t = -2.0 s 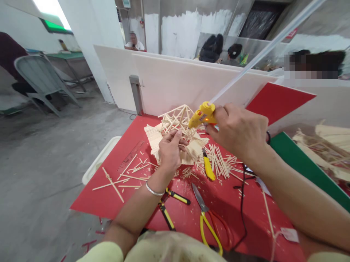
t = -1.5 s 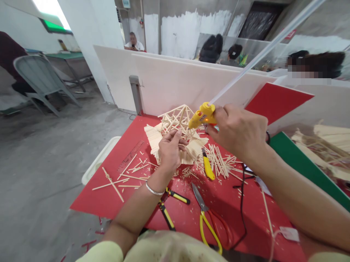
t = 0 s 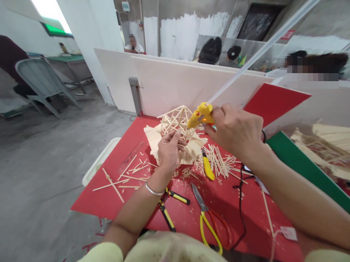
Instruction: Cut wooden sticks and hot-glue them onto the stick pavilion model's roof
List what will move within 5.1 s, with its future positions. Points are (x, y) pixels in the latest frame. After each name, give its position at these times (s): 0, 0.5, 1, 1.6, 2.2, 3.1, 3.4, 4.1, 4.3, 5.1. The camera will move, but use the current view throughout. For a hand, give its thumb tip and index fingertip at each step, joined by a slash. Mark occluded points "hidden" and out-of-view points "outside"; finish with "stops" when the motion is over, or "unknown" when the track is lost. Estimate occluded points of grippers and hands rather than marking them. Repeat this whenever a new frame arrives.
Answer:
yellow hot glue gun: (202, 115) (201, 111) (199, 110) (199, 110) (203, 111) (215, 116) stops
right hand: (209, 121)/(214, 114) (205, 121)/(212, 112) (205, 120)/(208, 111) (206, 120)/(208, 112) (209, 121)/(215, 113) (219, 126)/(227, 121) (218, 126)/(226, 122) (218, 126)/(226, 122) (218, 126)/(225, 122) (215, 127)/(226, 119)

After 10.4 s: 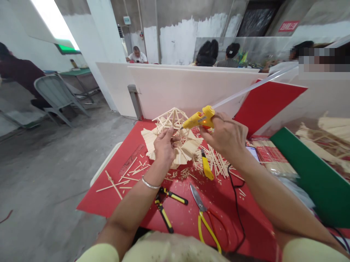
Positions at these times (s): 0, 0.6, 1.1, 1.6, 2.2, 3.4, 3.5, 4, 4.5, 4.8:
yellow hot glue gun: (201, 119) (201, 120) (206, 120) (209, 130) (206, 139) (209, 120) (210, 118) (207, 112) (208, 112) (215, 126)
left hand: (174, 128)/(173, 129) (174, 127)/(173, 129) (175, 133)/(173, 131) (171, 148)/(170, 145) (177, 152)/(176, 165) (183, 160)/(186, 160) (184, 159)/(187, 158) (185, 158)/(183, 169) (175, 157)/(177, 158) (170, 158)/(175, 163)
right hand: (204, 126)/(210, 120) (203, 127)/(209, 122) (207, 126)/(214, 123) (209, 137)/(213, 136) (205, 145)/(209, 145) (207, 126)/(211, 127) (208, 122)/(212, 124) (205, 117)/(209, 117) (205, 120)/(209, 120) (212, 131)/(216, 134)

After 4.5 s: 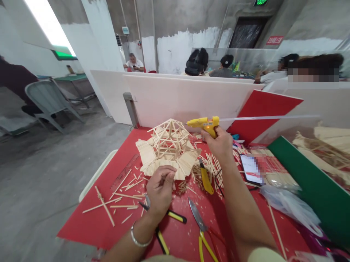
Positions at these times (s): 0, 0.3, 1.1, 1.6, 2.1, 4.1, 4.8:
yellow hot glue gun: (206, 124) (213, 138) (212, 143) (213, 151) (211, 158) (194, 157) (191, 154)
left hand: (171, 175)/(174, 176) (166, 176)/(172, 182) (174, 184)/(174, 184) (171, 183)/(174, 196) (173, 183)/(175, 191) (149, 172)/(151, 167) (163, 181)/(161, 173)
right hand: (204, 132)/(207, 131) (211, 143)/(215, 146) (206, 148)/(210, 148) (208, 156)/(212, 156) (208, 163)/(211, 163) (191, 164)/(195, 165) (185, 162)/(191, 163)

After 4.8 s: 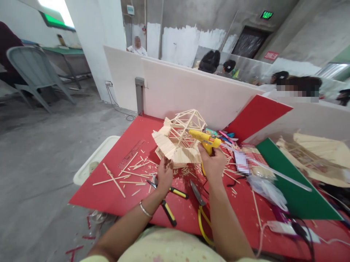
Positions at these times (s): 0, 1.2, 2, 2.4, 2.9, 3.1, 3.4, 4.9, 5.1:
yellow hot glue gun: (206, 139) (209, 149) (215, 148) (217, 144) (221, 143) (227, 144) (222, 143) (238, 152) (243, 154)
left hand: (173, 162)/(171, 156) (170, 152)/(166, 144) (166, 154)/(164, 147) (166, 157)/(165, 150) (171, 161)/(170, 156) (172, 161)/(171, 156) (172, 162)/(171, 156) (224, 129)/(221, 131) (234, 149)/(226, 150)
right hand: (200, 145)/(203, 147) (208, 154)/(209, 155) (212, 151)/(213, 152) (215, 148)/(217, 151) (221, 148)/(223, 145) (226, 148)/(225, 144) (223, 148)/(226, 143) (236, 155)/(234, 154) (240, 157)/(238, 156)

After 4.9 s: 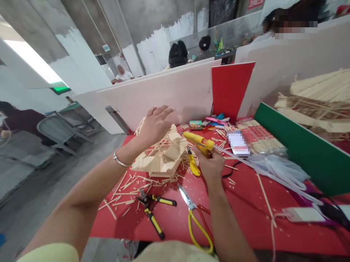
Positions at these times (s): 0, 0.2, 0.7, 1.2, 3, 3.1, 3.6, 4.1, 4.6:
yellow hot glue gun: (200, 142) (204, 142) (170, 149) (141, 151) (145, 121) (150, 131) (157, 148) (167, 142) (165, 140)
wooden stick pavilion model: (160, 149) (160, 149) (160, 149) (160, 149) (155, 141) (150, 145) stops
left hand: (170, 126)/(170, 129) (169, 147)/(164, 151) (160, 189)/(153, 195) (134, 177)/(137, 178) (153, 173)/(153, 165) (145, 177)/(148, 174) (155, 171)/(161, 173) (161, 188)/(156, 193) (159, 187)/(165, 187)
right hand: (196, 147)/(200, 145) (198, 148)/(203, 145) (163, 158)/(174, 156) (143, 157)/(145, 148) (141, 129)/(148, 127) (144, 140)/(151, 135) (153, 159)/(158, 154) (162, 151)/(169, 151) (161, 149)/(170, 149)

